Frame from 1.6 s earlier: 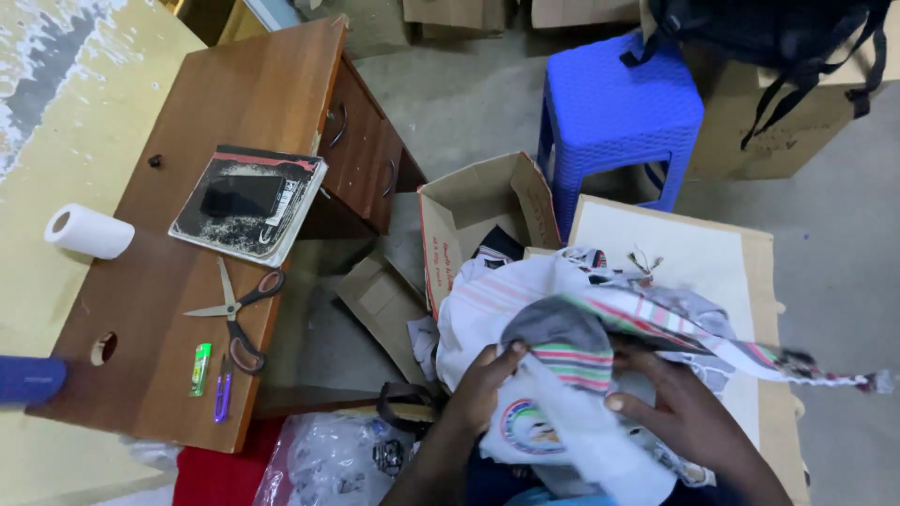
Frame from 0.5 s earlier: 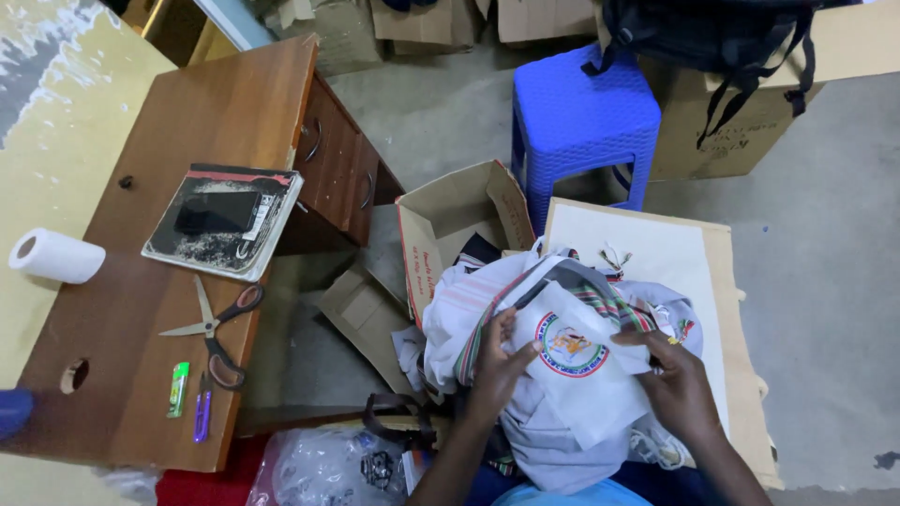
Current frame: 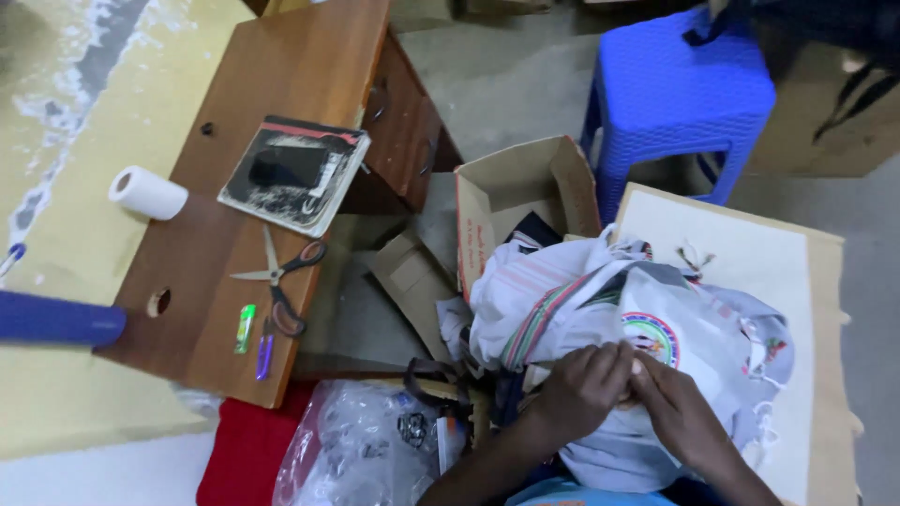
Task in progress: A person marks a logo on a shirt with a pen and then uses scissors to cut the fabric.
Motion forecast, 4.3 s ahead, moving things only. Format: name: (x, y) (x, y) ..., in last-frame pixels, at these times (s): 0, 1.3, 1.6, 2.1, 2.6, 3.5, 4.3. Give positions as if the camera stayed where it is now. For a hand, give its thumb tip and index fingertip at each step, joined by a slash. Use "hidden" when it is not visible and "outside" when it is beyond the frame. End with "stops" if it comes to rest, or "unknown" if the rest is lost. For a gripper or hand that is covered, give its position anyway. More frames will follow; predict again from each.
black-handled scissors: (276, 274) (287, 261) (266, 286) (667, 367) (652, 362) (555, 466) (545, 424)
striped fringed cloth with logo: (626, 337) (627, 331) (614, 336) (608, 344) (625, 330) (645, 353) (638, 331)
left hand: (629, 379)/(628, 340) (311, 298)/(303, 300) (283, 344)/(272, 336) (601, 386)/(603, 370) (616, 412)/(607, 362) (531, 501)/(533, 488) (524, 478)/(514, 466)
right hand: (633, 367)/(608, 357) (628, 369)/(622, 374) (613, 369)/(598, 361) (633, 363)/(624, 357) (629, 375)/(612, 381) (642, 363)/(622, 351) (595, 417)/(586, 414)

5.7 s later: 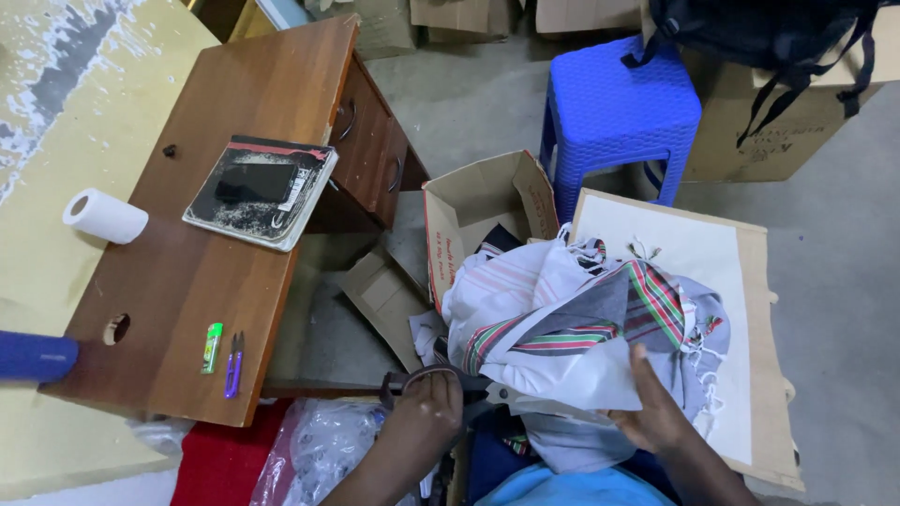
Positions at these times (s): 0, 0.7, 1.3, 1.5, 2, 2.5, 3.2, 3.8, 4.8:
black-handled scissors: (495, 394) (531, 425) (546, 418) (550, 424) (550, 426) (515, 409) (510, 442) (518, 443) (542, 360)
striped fringed cloth with logo: (584, 323) (588, 330) (590, 331) (588, 329) (585, 336) (587, 342) (588, 342) (580, 345) (586, 338)
white backing fabric scrap: hidden hidden hidden hidden hidden hidden (604, 470) (591, 472) (662, 445)
left hand: (441, 399)/(442, 369) (506, 466)/(515, 444) (498, 462)/(498, 445) (503, 467)/(504, 437) (515, 478)/(507, 465) (467, 417)/(471, 398) (457, 489)/(469, 452) (464, 491)/(470, 457) (559, 396)/(552, 367)
right hand: (645, 351)/(598, 354) (632, 385)/(623, 377) (631, 411)/(628, 409) (618, 425)/(600, 410) (596, 435)/(592, 425) (676, 379)/(631, 382) (603, 432)/(604, 418) (598, 450)/(596, 407) (682, 439)/(662, 403)

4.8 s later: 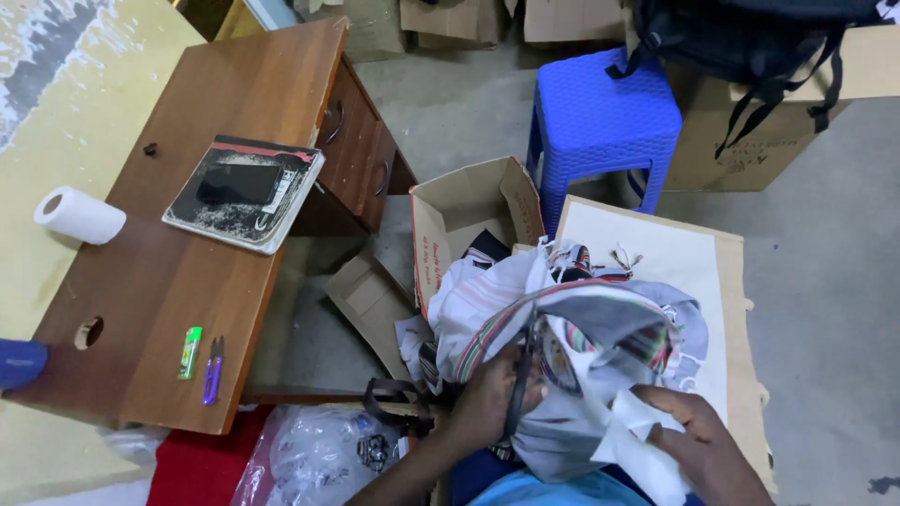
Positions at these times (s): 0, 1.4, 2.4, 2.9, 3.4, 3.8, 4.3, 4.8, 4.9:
black-handled scissors: (526, 358) (557, 302) (513, 349) (513, 355) (490, 435) (500, 410) (507, 405) (477, 408) (471, 413)
striped fringed cloth with logo: (570, 337) (567, 332) (566, 329) (565, 328) (572, 339) (559, 330) (550, 330) stops
white backing fabric scrap: (640, 443) hidden (586, 407) (579, 405) (569, 401) (553, 412) (544, 424) (567, 418) (569, 423)
left hand: (541, 394)/(535, 365) (573, 344)/(567, 328) (536, 382)/(529, 360) (524, 400)/(527, 378) (440, 491)/(456, 478) (477, 478)/(475, 450) (490, 466)/(479, 452) (433, 453)/(429, 435) (424, 446)/(423, 430)
right hand: (660, 437)/(641, 402) (705, 404)/(658, 367) (574, 366)/(561, 361) (573, 365)/(558, 359) (573, 353)/(560, 352) (556, 381)/(540, 377) (543, 397)/(536, 391) (553, 400)/(548, 369) (564, 381)/(550, 361)

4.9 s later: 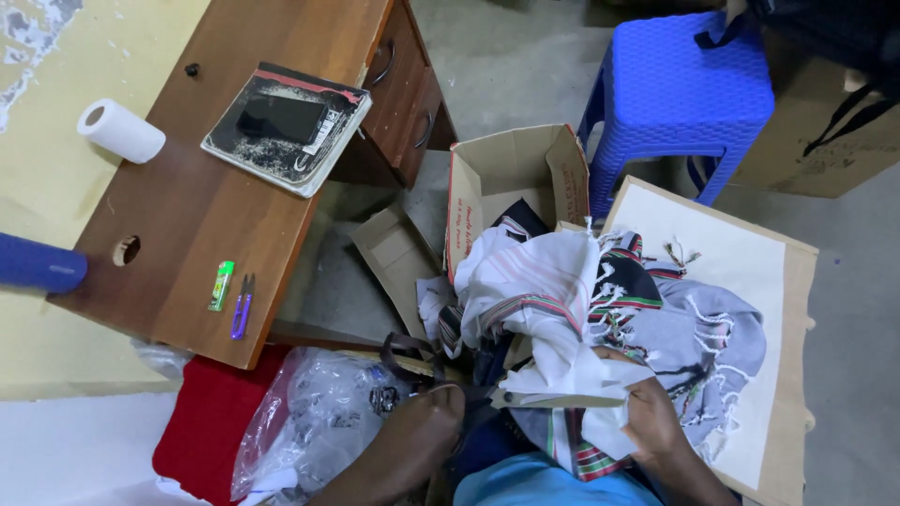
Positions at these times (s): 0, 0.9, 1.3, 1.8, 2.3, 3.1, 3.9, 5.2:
black-handled scissors: (501, 399) (490, 423) (495, 423) (499, 415) (491, 315) (310, 262) (265, 226) (251, 256)
striped fringed cloth with logo: (598, 323) (601, 322) (596, 322) (592, 325) (598, 333) (588, 318) (588, 318) (550, 324)
white backing fabric scrap: (605, 424) (580, 425) (564, 433) (544, 434) (568, 410) (615, 417) (627, 411) hidden
left hand: (449, 426)/(448, 410) (431, 481)/(433, 467) (440, 476)/(441, 464) (455, 467)/(454, 466) (483, 366)/(470, 347) (320, 300)/(294, 295) (292, 224)/(295, 234) (484, 261)/(480, 250)
right hand: (606, 380)/(590, 356) (569, 398)/(565, 389) (549, 413)/(548, 403) (519, 421)/(533, 425) (564, 401)/(569, 388) (612, 349)/(600, 360) (651, 323)/(627, 340) (524, 320)/(526, 314)

